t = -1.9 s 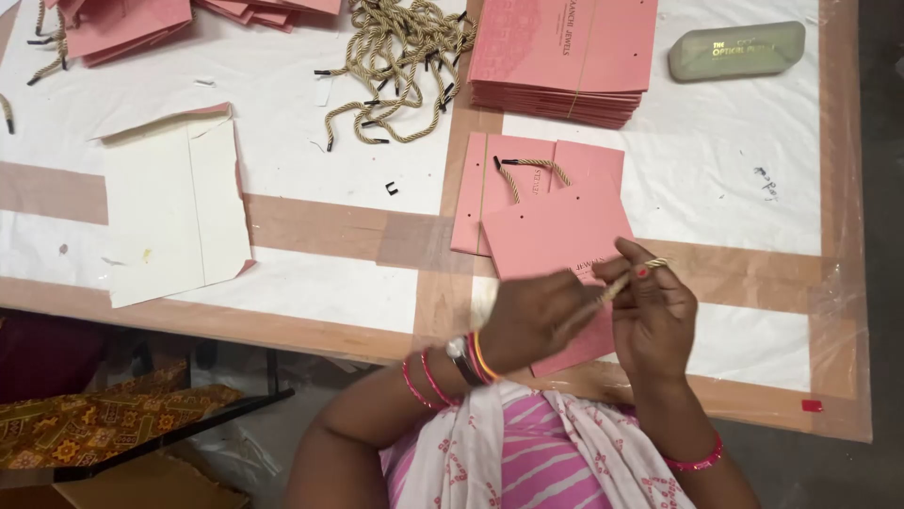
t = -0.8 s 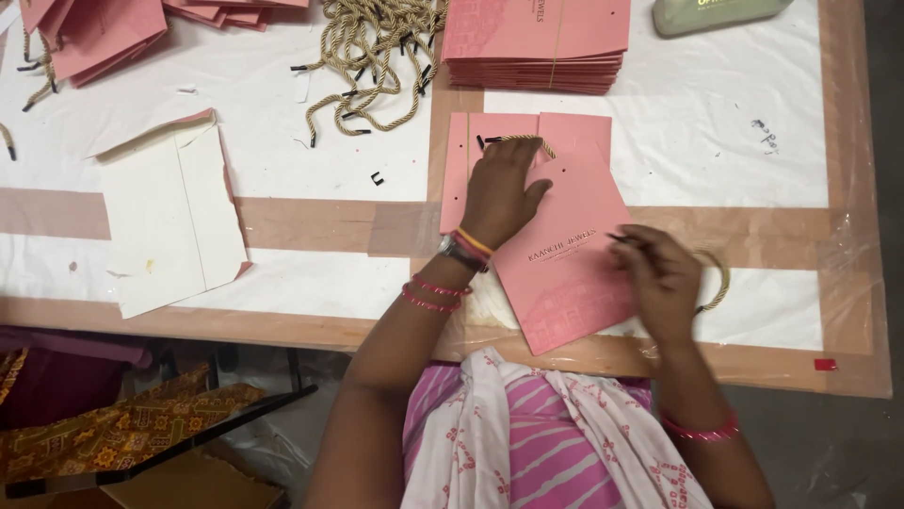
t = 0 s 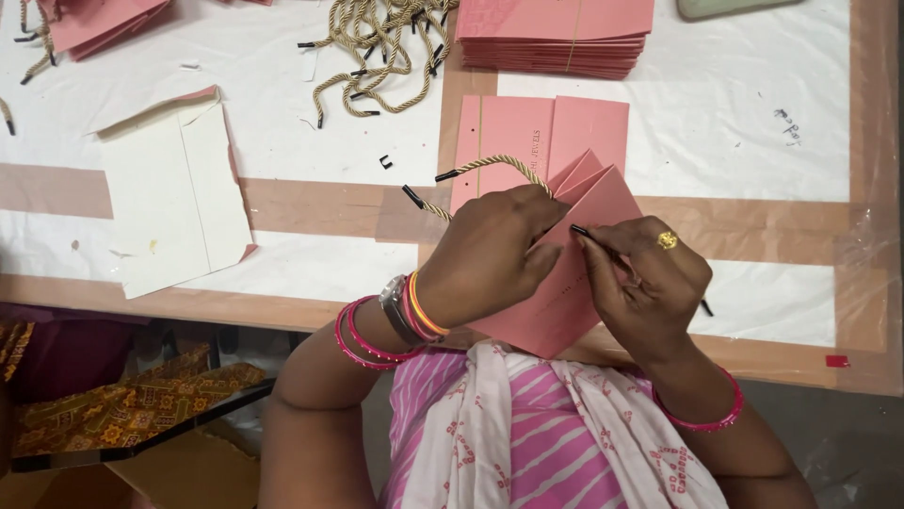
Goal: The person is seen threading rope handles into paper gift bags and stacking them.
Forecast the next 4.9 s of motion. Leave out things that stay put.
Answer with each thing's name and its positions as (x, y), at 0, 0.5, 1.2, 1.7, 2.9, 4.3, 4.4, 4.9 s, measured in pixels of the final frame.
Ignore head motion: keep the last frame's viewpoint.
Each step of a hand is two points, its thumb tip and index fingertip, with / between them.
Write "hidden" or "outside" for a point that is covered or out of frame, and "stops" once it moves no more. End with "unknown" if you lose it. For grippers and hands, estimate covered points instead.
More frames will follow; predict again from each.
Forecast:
pink paper gift bag: (565, 269) (584, 249) (602, 251) (604, 256) (594, 266) (583, 298) (589, 301) (580, 270)
gold rope handle with black tips: (629, 269) (609, 256) (613, 298) (623, 333) (604, 327) (618, 256) (618, 259) (595, 257)
gold rope handle with black tips: (506, 163) (510, 176) (520, 209) (515, 226) (507, 223) (527, 287) (522, 286) (556, 156)
left hand: (548, 246)/(565, 212) (591, 275)/(580, 246) (587, 302)/(600, 261) (593, 316)/(612, 259) (577, 290)/(588, 256) (587, 207)/(574, 209) (567, 202)/(550, 189) (535, 248)/(524, 195)
right hand: (589, 232)/(596, 228) (609, 254)/(612, 247) (618, 290)/(619, 281) (618, 289)/(624, 307) (601, 280)/(586, 279) (618, 325)/(632, 294) (629, 329)/(639, 293) (593, 221)/(592, 195)

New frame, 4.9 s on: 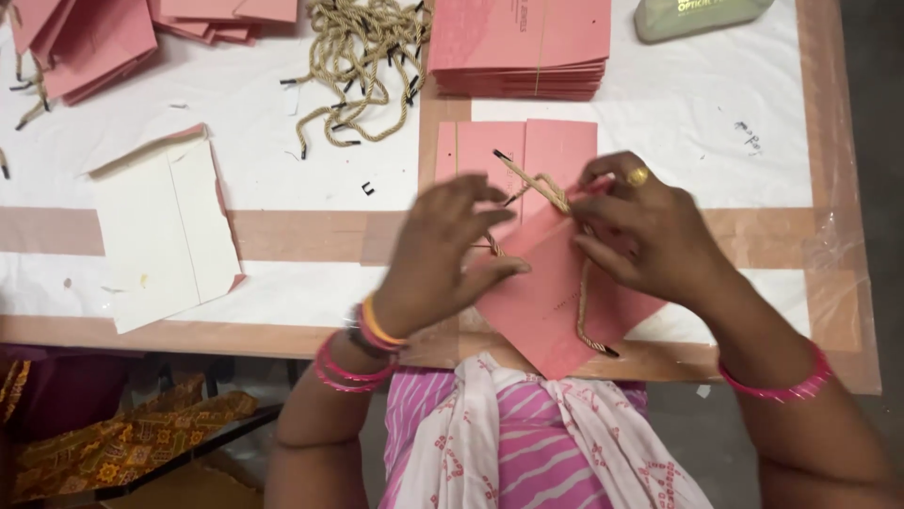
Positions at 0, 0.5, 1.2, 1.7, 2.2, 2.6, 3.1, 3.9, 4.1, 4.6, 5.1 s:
pink paper gift bag: (568, 290) (561, 276) (579, 268) (579, 268) (579, 268) (574, 274) (567, 269) (568, 270) (590, 233) (625, 197) (604, 198)
gold rope handle with black tips: (582, 276) (547, 253) (570, 230) (567, 234) (560, 233) (561, 232) (555, 232) (572, 231) (602, 200) (638, 158) (640, 159)
gold rope handle with black tips: (534, 184) (509, 181) (509, 181) (509, 181) (509, 181) (509, 181) (497, 179) (506, 179) (528, 155) (564, 76) (524, 81)
left hand: (522, 270)/(510, 218) (485, 240)/(469, 218) (537, 298)/(546, 269) (531, 283)/(529, 275) (505, 254)/(510, 241) (511, 240)/(508, 200) (508, 249)/(504, 232) (509, 261)/(511, 244) (531, 232)/(530, 222) (564, 213)/(571, 190) (568, 236)/(576, 202)
right hand: (578, 240)/(576, 216) (573, 308)/(550, 291) (537, 317)/(547, 258) (541, 297)/(537, 268) (546, 275)/(547, 266) (546, 273)/(545, 262) (544, 276)/(546, 266) (561, 271)/(565, 265) (594, 250)/(598, 244) (589, 211)/(596, 210) (601, 229)/(612, 233)

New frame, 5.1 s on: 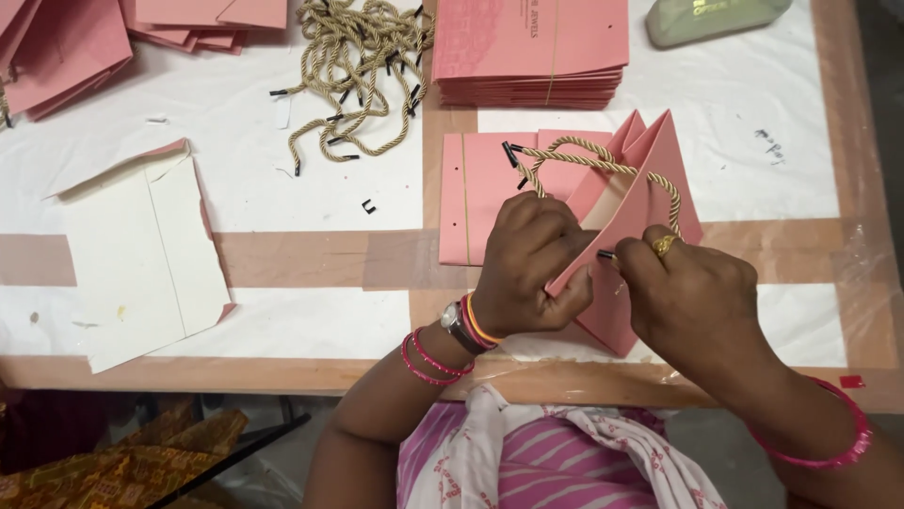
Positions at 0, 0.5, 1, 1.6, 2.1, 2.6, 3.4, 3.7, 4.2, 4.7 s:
pink paper gift bag: (629, 233) (637, 230) (647, 219) (659, 218) (604, 208) (658, 218) (701, 306) (627, 341) (601, 325) (584, 315)
gold rope handle with black tips: (661, 184) (691, 188) (668, 186) (673, 195) (644, 178) (675, 201) (617, 299) (560, 287) (547, 281) (539, 270)
gold rope handle with black tips: (572, 144) (570, 156) (563, 175) (566, 178) (535, 156) (580, 153) (688, 233) (545, 248) (531, 243) (505, 231)
left hand: (586, 271)/(595, 234) (609, 300)/(616, 265) (612, 326)/(620, 281) (611, 329)/(619, 282) (567, 303)/(597, 262) (604, 296)/(601, 284) (520, 201)/(503, 186) (440, 154)/(422, 120) (536, 248)/(532, 240) (490, 190)/(476, 183)
right hand: (619, 259)/(632, 263) (626, 287)/(633, 291) (634, 297)/(638, 311) (631, 296)/(632, 299) (623, 287)/(615, 277) (628, 307)/(663, 276) (662, 401)/(660, 342) (646, 323)/(669, 266) (580, 311)/(617, 247) (601, 300)/(640, 251)

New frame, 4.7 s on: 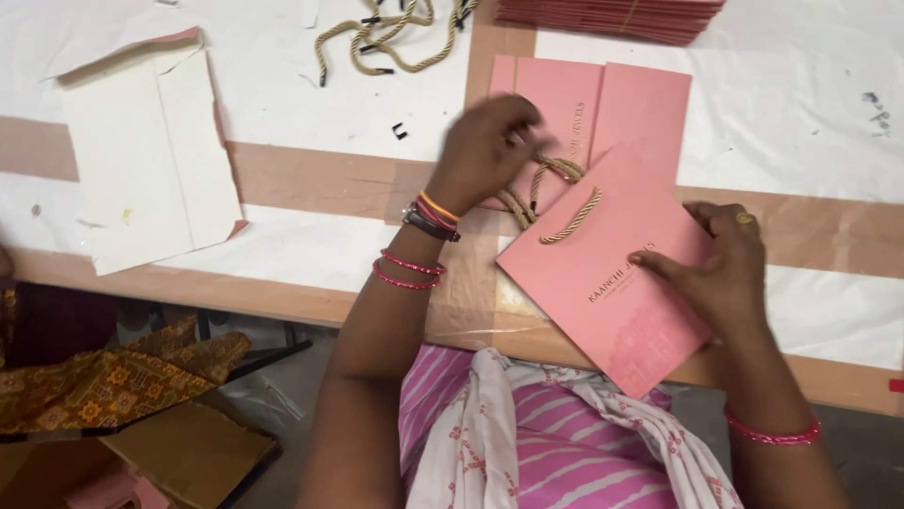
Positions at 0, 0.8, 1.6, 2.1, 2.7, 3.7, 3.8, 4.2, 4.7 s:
pink paper gift bag: (619, 271) (694, 240) (690, 242) (690, 194) (600, 202) outside stops
pink paper gift bag: (593, 124) (593, 124) (593, 124) (593, 124) (593, 124) (603, 161) (617, 168) (659, 192) (675, 203)
gold rope handle with black tips: (576, 219) (684, 219) (693, 225) (701, 148) (646, 105) hidden hidden hidden hidden
gold rope handle with black tips: (551, 170) (618, 149) (630, 150) (700, 67) hidden hidden hidden hidden hidden
green rubber band: (516, 78) (516, 78) (516, 78) (516, 78) (516, 78) (539, 156) (551, 168) (571, 179) (563, 141)
left hand: (537, 123)/(521, 113) (564, 218)/(586, 215) (558, 212)/(578, 206) (556, 181)/(551, 129) (534, 143)/(548, 143) (480, 123)/(463, 90) (505, 138)/(501, 109) (541, 145)/(543, 168) (557, 168)/(526, 127)
right hand: (636, 259)/(690, 211) (720, 177)/(730, 182) (732, 181)/(735, 190) (770, 156)/(764, 168) (764, 161)/(744, 164) (726, 168)/(720, 149) (738, 168)/(736, 146) (754, 192)/(743, 187) (727, 217)/(732, 210)

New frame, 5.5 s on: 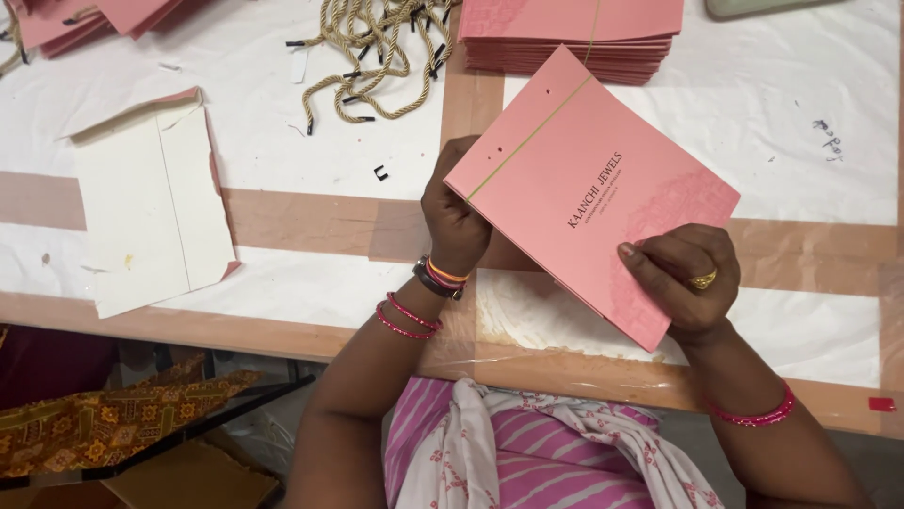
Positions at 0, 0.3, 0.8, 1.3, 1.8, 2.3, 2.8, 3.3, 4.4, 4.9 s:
pink paper gift bag: (593, 198) (588, 199) (593, 255) (624, 223) (656, 189) (640, 191) (644, 197) (579, 260) (575, 247) (575, 247)
green rubber band: (530, 136) (525, 142) (508, 164) (500, 145) hidden hidden hidden hidden (431, 182) (431, 182)
gold rope handle with black tips: (323, 83) (323, 83) (323, 83) (323, 83) (323, 83) (323, 83) (323, 83) (323, 83) (323, 83) (369, 79)
left hand: (499, 174)/(490, 153) (493, 186)/(487, 160) (511, 182)/(503, 169) (491, 159)/(491, 161) (443, 141)/(440, 143) (485, 161)/(488, 144) (511, 198)/(522, 176) (501, 190)/(504, 187) (406, 137)/(407, 113) (393, 110)/(400, 102)
right hand: (622, 246)/(628, 251) (621, 251)/(625, 253) (625, 288)/(628, 274) (707, 217)/(704, 215) (741, 188)/(729, 171) (765, 166)/(719, 161) (742, 201)/(732, 155) (726, 201)/(680, 179) (700, 187)/(700, 193) (671, 201)/(662, 201)

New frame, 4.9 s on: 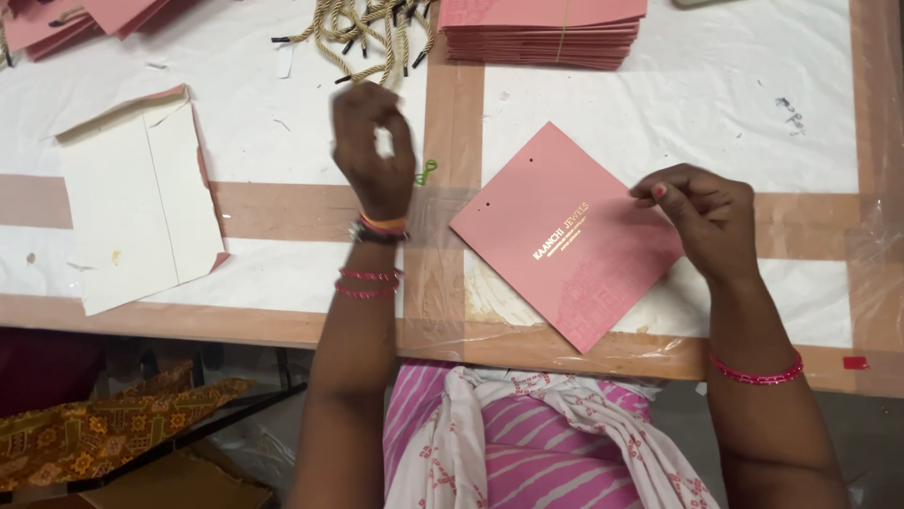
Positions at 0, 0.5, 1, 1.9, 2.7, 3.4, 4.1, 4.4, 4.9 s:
pink paper gift bag: (568, 236) (568, 236) (568, 236) (573, 233) (581, 297) (589, 275) (621, 284) (627, 279) (609, 279)
gold rope handle with black tips: (362, 78) (634, 299) (639, 311) (692, 315) (637, 378) (642, 316) (666, 330) (661, 344) (633, 370)
left hand: (386, 108)/(393, 99) (606, 312)/(615, 300) (553, 326)/(563, 318) (526, 194)/(507, 167) (565, 263)/(571, 233) (580, 294)/(590, 269) (591, 305)/(614, 278) (602, 310)/(622, 275) (620, 336)/(625, 278)
right hand: (656, 189)/(647, 190) (714, 270)/(705, 271) (767, 271)/(763, 253) (597, 259)/(597, 250) (603, 242)/(605, 239) (613, 268)/(629, 280) (628, 298)/(628, 301) (624, 294)/(638, 303) (631, 303)/(621, 319)

